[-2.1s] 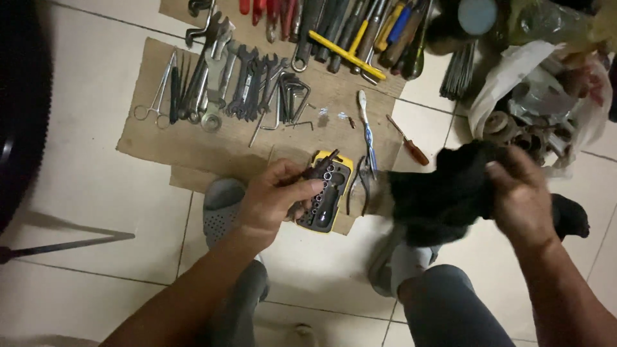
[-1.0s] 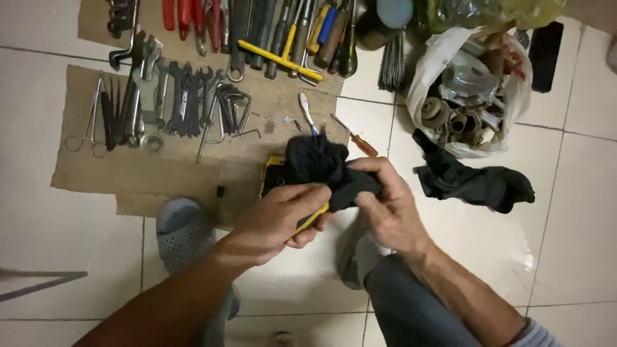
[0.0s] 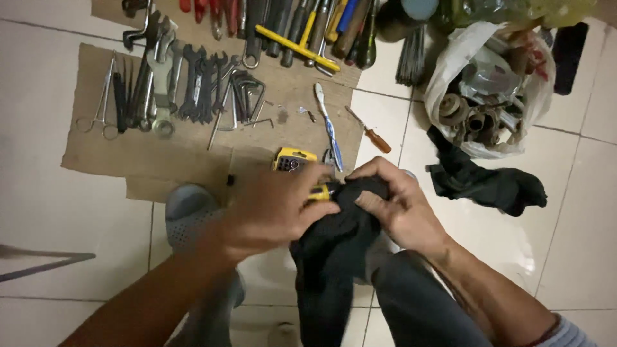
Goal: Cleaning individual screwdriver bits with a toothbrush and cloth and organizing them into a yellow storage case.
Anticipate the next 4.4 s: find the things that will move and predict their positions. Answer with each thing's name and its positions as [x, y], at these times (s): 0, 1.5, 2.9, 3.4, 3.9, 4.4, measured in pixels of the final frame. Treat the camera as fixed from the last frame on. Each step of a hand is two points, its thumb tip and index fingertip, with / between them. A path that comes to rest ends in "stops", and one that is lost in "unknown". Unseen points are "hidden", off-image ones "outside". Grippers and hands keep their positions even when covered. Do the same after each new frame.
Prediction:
yellow and black ratchet screwdriver: [319, 193] [311, 196] [323, 189] [328, 191] [327, 186] [316, 180]
black cleaning cloth: [337, 241] [340, 193] [323, 168] [327, 174] [339, 172] [349, 183]
left hand: [333, 211]/[325, 181] [324, 214]/[323, 153] [347, 195]/[312, 138] [352, 209]/[312, 137] [313, 167]/[340, 152] [321, 173]/[296, 125]
right hand: [355, 196]/[348, 187] [336, 197]/[324, 184] [345, 172]/[337, 166] [350, 181]/[342, 180] [365, 181]/[349, 162] [375, 168]/[371, 154]

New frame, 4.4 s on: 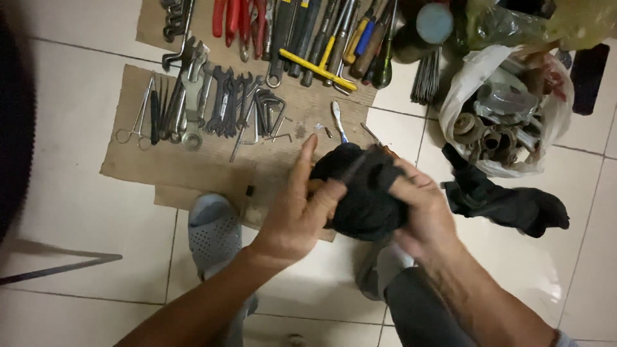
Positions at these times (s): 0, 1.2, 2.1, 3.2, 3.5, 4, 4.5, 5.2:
yellow and black ratchet screwdriver: [331, 190] [306, 205] [312, 206] [317, 213] [318, 214] [320, 214] [324, 211] [314, 203]
black cleaning cloth: [362, 195] [433, 165] [433, 165] [433, 165] [433, 165] [433, 165] [433, 165] [442, 170]
small dark screwdriver bit: hidden [338, 189] [351, 194] [354, 192] [354, 195] [352, 197] [350, 194] [345, 185]
left hand: [336, 183]/[314, 138] [322, 214]/[321, 182] [321, 218]/[325, 191] [324, 223]/[332, 197] [327, 225]/[334, 202] [325, 223]/[336, 206] [322, 219]/[335, 197] [320, 221]/[328, 180]
right hand: [388, 181]/[385, 168] [339, 195]/[329, 188] [353, 205]/[351, 194] [358, 199]/[357, 186] [357, 203]/[356, 189] [357, 204]/[353, 191] [355, 206]/[354, 186] [447, 192]/[450, 195]

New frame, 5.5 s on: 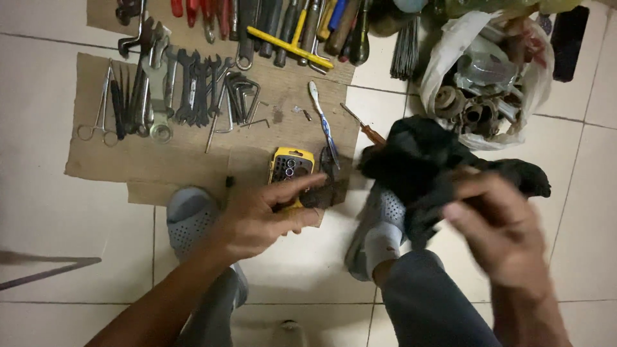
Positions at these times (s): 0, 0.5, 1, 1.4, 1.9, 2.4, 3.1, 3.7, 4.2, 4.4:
yellow and black ratchet screwdriver: [301, 200] [315, 225] [306, 221] [300, 198] [310, 208] [293, 205] [282, 203] [260, 183] [251, 175] [258, 176]
black cleaning cloth: [416, 169] [367, 180] [360, 184] [384, 175] [370, 171] [367, 173] [370, 164] stops
small dark screwdriver bit: hidden hidden hidden [339, 179] [334, 184] [329, 188] [336, 170] [327, 181] [320, 197] [318, 206]
left hand: [312, 223]/[323, 182] [320, 224]/[337, 193] [322, 229]/[319, 217] [317, 207]/[310, 167] [325, 223]/[320, 180] [311, 216]/[307, 187] [290, 215]/[288, 195] [284, 184]/[273, 185] [260, 180]/[248, 164] [261, 183]/[249, 160]
right hand: [445, 213]/[445, 209] [358, 211]/[353, 208] [355, 200]/[350, 203] [407, 166]/[404, 162] [354, 197]/[351, 195] [363, 184]/[366, 164] [346, 170]/[341, 165] [333, 180]/[329, 174] [328, 204]/[326, 199] [322, 210]/[318, 206]

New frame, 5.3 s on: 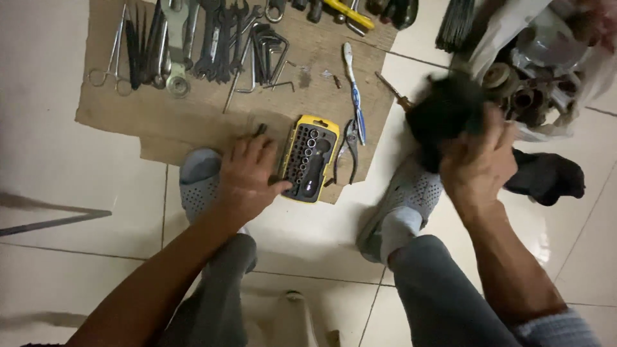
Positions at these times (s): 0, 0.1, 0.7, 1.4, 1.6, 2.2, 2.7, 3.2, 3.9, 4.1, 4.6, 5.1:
black-handled pliers: [347, 149] [347, 149] [343, 151] [330, 160] [314, 161] [314, 148] [298, 139] [305, 135] [298, 125] [308, 124] [323, 141] [347, 143]
yellow bit storage case: [308, 159] [310, 160] [308, 153] [300, 152] [299, 153] [298, 153] [294, 156] [294, 152] [296, 152] [298, 150] [303, 147] [299, 151]
left hand: [288, 184]/[275, 143] [291, 200]/[292, 141] [305, 193]/[301, 115] [304, 189]/[301, 108] [304, 189]/[301, 108] [303, 188]/[302, 106] [313, 177]/[301, 107] [313, 174]/[302, 106] [313, 176]/[303, 106] [314, 175]/[304, 106] [315, 174]/[304, 105] [320, 167]/[300, 104]
right hand: [465, 139]/[490, 104] [396, 155]/[401, 142] [357, 159]/[360, 133] [351, 151]/[349, 170] [334, 149]/[336, 169] [348, 155]/[344, 145] [331, 135]/[340, 135] [341, 143]/[347, 137] [327, 119]/[349, 127] [330, 117]/[349, 124] [347, 154]/[353, 151] [362, 160]/[378, 165]

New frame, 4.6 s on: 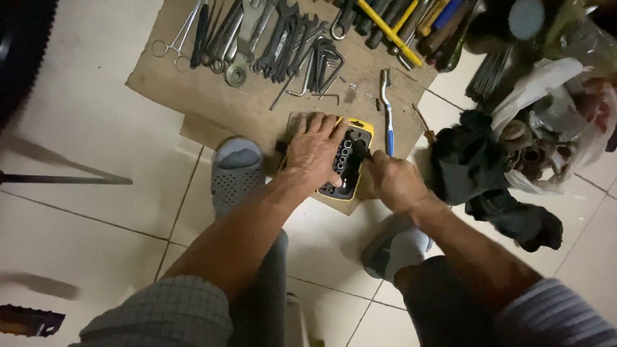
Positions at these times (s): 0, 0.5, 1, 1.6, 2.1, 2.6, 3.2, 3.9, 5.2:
black-handled pliers: [366, 157] [399, 165] [395, 190] [385, 179] [377, 181] [379, 185] [387, 206] stops
yellow bit storage case: [347, 159] [350, 162] [375, 163] stops
small metal socket adapter: hidden [387, 145] [382, 165] [380, 160] [379, 162] [353, 165] [354, 184] [334, 166] [359, 174]
left hand: [339, 185]/[345, 120] [354, 180]/[348, 119] [404, 178]/[400, 161] [387, 170]/[391, 148] [388, 167]/[383, 158] [354, 175]/[360, 155] [348, 181]/[347, 175] [333, 163]/[338, 163] [354, 176]/[362, 178]
right hand: [373, 174]/[378, 172] [398, 182]/[409, 190] [386, 198]/[395, 199] [382, 196]/[389, 196] [369, 205]/[383, 198] [372, 192]/[379, 186] [363, 189]/[359, 191] [381, 171]/[380, 168] [371, 180]/[370, 175]

